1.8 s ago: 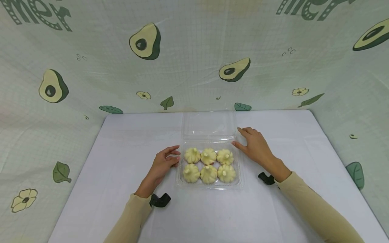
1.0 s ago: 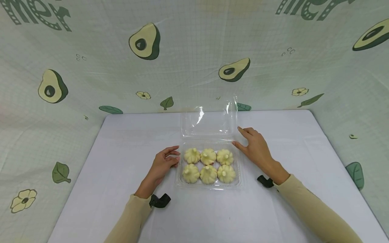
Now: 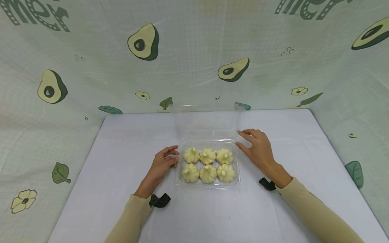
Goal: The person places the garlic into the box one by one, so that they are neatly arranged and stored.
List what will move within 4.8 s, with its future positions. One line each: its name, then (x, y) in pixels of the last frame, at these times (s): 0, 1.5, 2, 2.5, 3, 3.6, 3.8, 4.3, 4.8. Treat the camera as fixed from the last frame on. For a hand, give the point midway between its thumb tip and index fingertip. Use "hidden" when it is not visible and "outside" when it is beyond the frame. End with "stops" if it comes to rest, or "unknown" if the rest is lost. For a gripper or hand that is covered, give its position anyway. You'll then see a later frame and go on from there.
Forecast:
left hand: (179, 153) (178, 151) (179, 152) (179, 152) (179, 149) (178, 145) stops
right hand: (240, 139) (244, 147) (243, 147) (244, 147) (246, 151) (244, 167) (242, 172) (241, 175) (240, 176)

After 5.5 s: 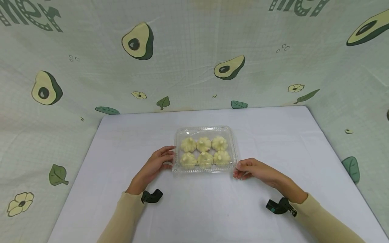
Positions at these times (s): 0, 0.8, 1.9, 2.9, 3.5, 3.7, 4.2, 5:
clear plastic clamshell box of garlic: (205, 150) (205, 150) (207, 143) (208, 141) stops
left hand: (174, 153) (178, 176) (181, 166) (182, 164) stops
right hand: (237, 174) (237, 174) (237, 168) (238, 164) stops

